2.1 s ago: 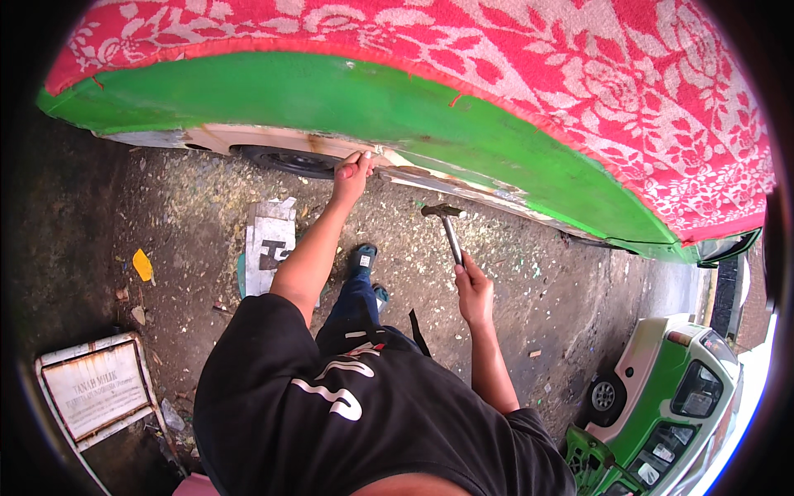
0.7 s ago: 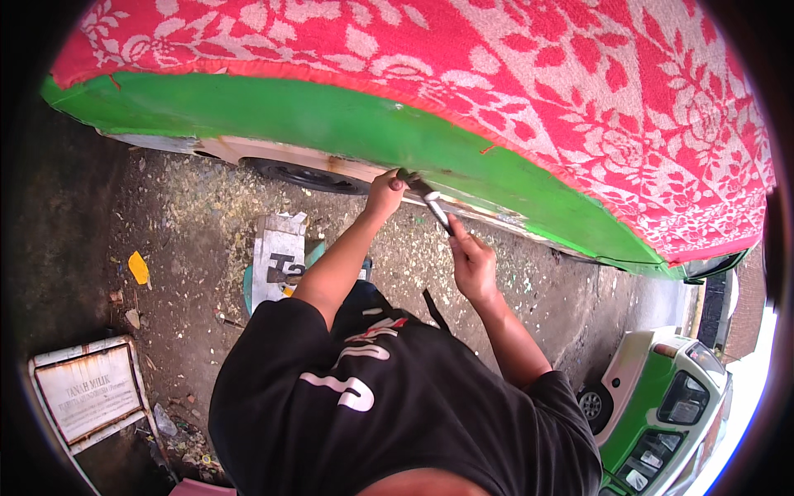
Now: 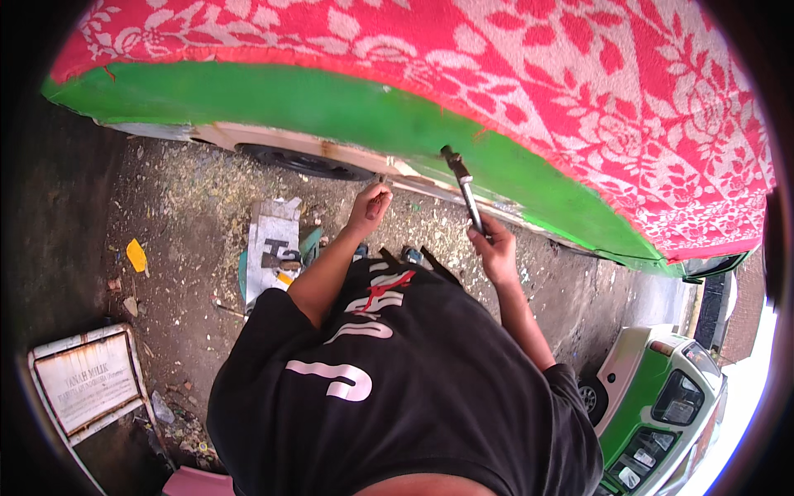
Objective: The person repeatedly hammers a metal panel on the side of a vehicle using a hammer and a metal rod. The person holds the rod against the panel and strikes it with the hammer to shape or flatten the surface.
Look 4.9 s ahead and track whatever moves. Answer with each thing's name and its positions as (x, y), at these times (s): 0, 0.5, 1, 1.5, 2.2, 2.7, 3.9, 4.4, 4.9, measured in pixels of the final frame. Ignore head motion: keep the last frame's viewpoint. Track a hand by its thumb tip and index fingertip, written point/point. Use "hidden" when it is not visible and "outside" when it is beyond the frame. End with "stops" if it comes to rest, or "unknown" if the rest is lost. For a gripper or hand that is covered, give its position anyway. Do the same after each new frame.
metal-handled hammer: (466, 188) (457, 205) (448, 199) (416, 163) (347, 187) (352, 186) (371, 199) (371, 204) (350, 219)
metal rod with red handle: (376, 201) (380, 201) (356, 187) (351, 172) (357, 168) (361, 170) (358, 186) stops
left hand: (389, 196)/(387, 197) (393, 189)/(392, 188) (370, 174)/(373, 179) (369, 163)/(372, 166) (370, 159)/(375, 162) (373, 163)/(377, 166) (376, 175)/(378, 178) stops
right hand: (468, 230)/(470, 215) (471, 238)/(477, 220) (463, 236)/(469, 220) (440, 199)/(441, 174) (404, 208)/(371, 190) (408, 215)/(376, 191) (406, 233)/(393, 207) (406, 236)/(395, 212) (408, 244)/(373, 226)

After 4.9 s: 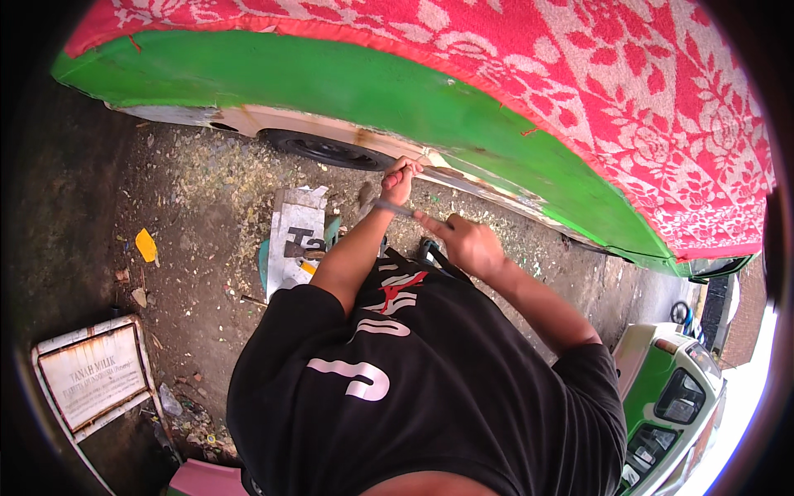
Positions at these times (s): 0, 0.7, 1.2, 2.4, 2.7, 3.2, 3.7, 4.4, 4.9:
metal-handled hammer: (395, 208) (396, 213) (409, 212) (407, 203) (414, 196) (416, 201) (419, 202) (386, 193) (382, 193)
right hand: (451, 236)/(418, 216) (454, 240)/(421, 222) (461, 244)/(435, 223) (462, 234)/(429, 209) (462, 227)/(434, 201) (466, 241)/(443, 212) (467, 239)/(446, 210) (444, 217)/(409, 201) (444, 222)/(410, 199)

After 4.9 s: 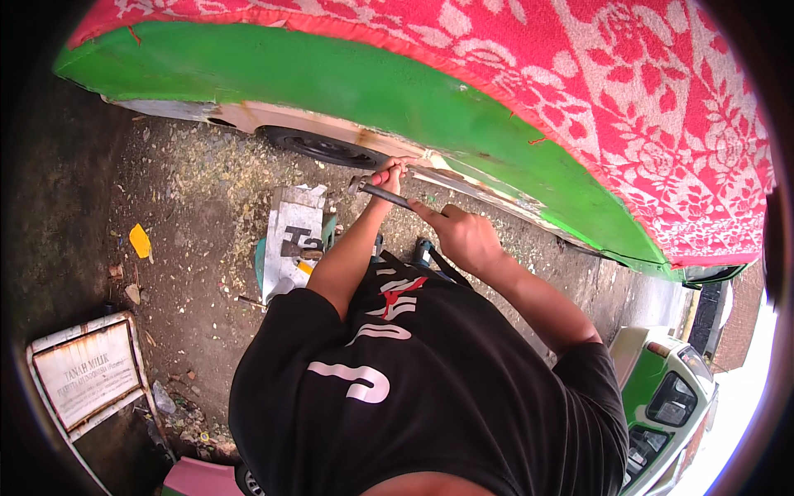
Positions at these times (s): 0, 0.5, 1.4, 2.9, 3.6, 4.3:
metal-handled hammer: (385, 195) (394, 196) (390, 199) (413, 195) (401, 202) (482, 237)
metal rod with red handle: (383, 176) (389, 175) (388, 174) (399, 170) (404, 166) (402, 183)
left hand: (400, 163)/(404, 167) (406, 166)/(408, 169) (407, 166)/(408, 169) (414, 160)/(416, 167) (418, 160)/(420, 167) (415, 175)/(417, 178)
right hand: (446, 225)/(413, 201) (448, 225)/(420, 203) (448, 231)/(419, 207) (457, 234)/(442, 210) (460, 237)/(434, 209) (485, 258)/(495, 272)

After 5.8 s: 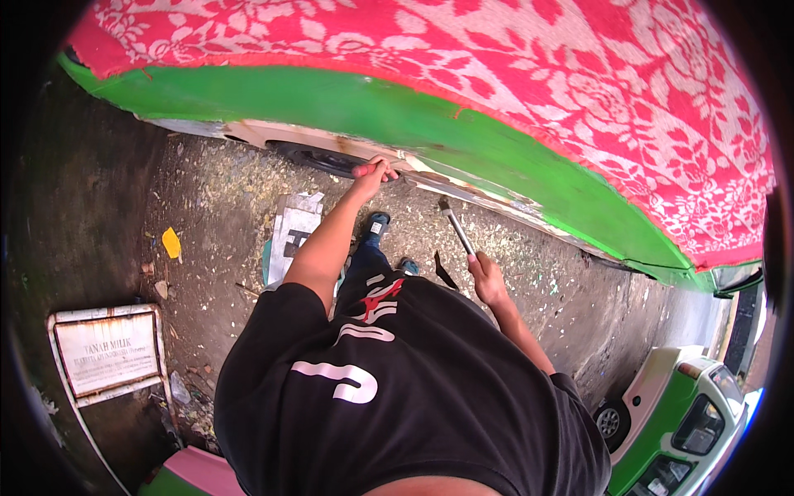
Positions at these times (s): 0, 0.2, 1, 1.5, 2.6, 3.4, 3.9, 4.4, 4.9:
metal-handled hammer: (457, 227) (422, 209) (395, 192) (372, 192) (397, 178) (384, 178) (381, 179) (379, 178) (386, 182)
metal rod with red handle: (367, 169) (375, 172) (373, 179) (375, 174) (379, 177) (386, 165) (383, 165) (385, 169) (390, 174)
right hand: (469, 256)/(475, 268) (446, 235)/(455, 243) (423, 214)/(435, 221) (404, 205)/(422, 207) (423, 196)/(441, 201) (415, 199)/(432, 207) (410, 200)/(427, 204) (407, 196)/(424, 203) (413, 205)/(431, 212)

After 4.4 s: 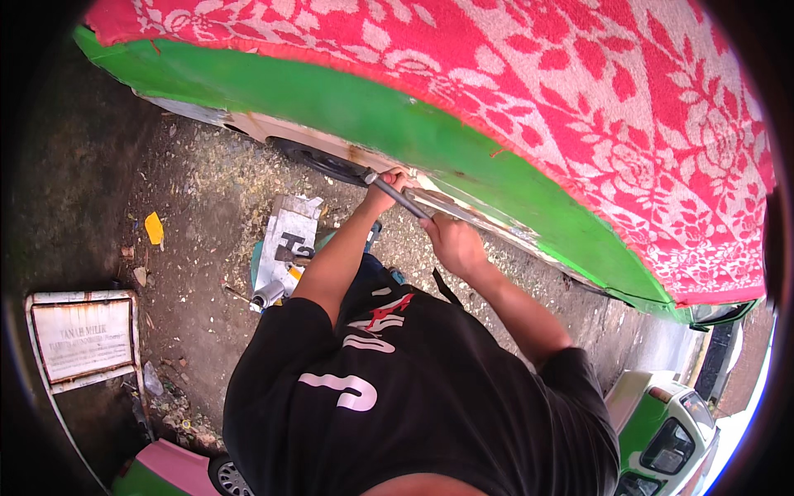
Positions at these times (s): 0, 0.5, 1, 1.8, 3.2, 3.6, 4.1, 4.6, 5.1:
metal-handled hammer: (395, 195) (400, 198) (405, 217) (437, 213) (390, 217) (381, 208) (405, 209) (409, 211) (382, 216)
metal rod with red handle: (390, 179) (395, 185) (396, 180) (386, 205) (384, 190) (385, 185) (377, 202) (376, 199) (382, 187)
left hand: (404, 171)/(405, 174) (408, 177)/(406, 184) (411, 175)/(410, 182) (403, 194)/(404, 197) (404, 179)/(403, 187) (403, 178)/(403, 187) (397, 190)/(399, 195) (399, 186)/(400, 193) (401, 177)/(402, 187)
right hand: (423, 217)/(437, 225) (425, 225)/(441, 233) (433, 243)/(448, 248) (453, 249)/(461, 261) (422, 243)/(431, 240) (415, 232)/(427, 232) (433, 238)/(441, 241) (435, 241)/(442, 245) (415, 236)/(428, 237)

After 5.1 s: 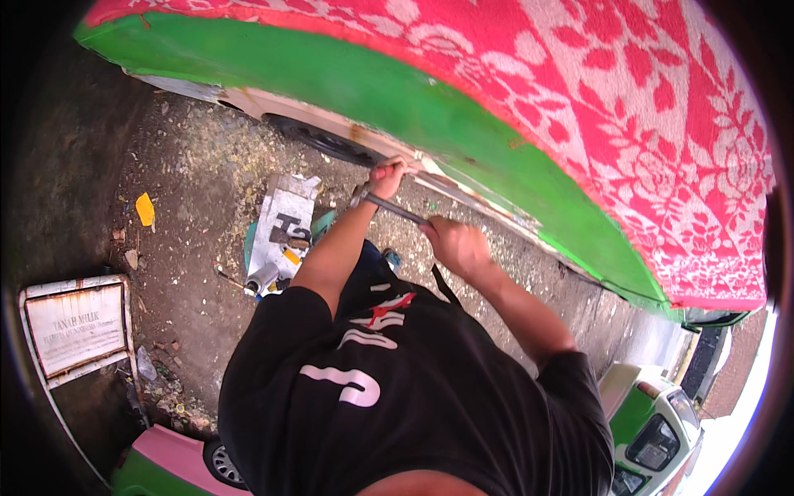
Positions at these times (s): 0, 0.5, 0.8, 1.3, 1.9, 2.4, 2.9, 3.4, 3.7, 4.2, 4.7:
metal-handled hammer: (387, 205) (394, 185) (401, 179) (414, 171) (409, 181) (476, 202) (487, 229) (459, 209) (405, 187) (416, 184) (477, 213)
metal rod with red handle: (385, 171) (391, 162) (395, 161) (400, 153) (395, 158) (399, 211) (387, 181) (386, 167) (397, 164) (396, 171) (387, 187)
left hand: (405, 162)/(405, 172) (406, 158)/(407, 164) (409, 158)/(410, 164) (411, 156)/(412, 160) (408, 155)/(409, 163) (415, 194)/(412, 199) (406, 170)/(405, 177) (408, 160)/(407, 169) (412, 161)/(413, 167) (407, 165)/(405, 173) (407, 176)/(404, 182)
right hand: (422, 227)/(434, 228) (424, 212)/(437, 215) (429, 211)/(442, 212) (438, 207)/(450, 209) (437, 216)/(449, 221) (483, 239)/(484, 250) (493, 265)/(492, 275) (473, 248)/(474, 253) (432, 223)/(440, 222) (436, 217)/(447, 219) (485, 250)/(485, 255)

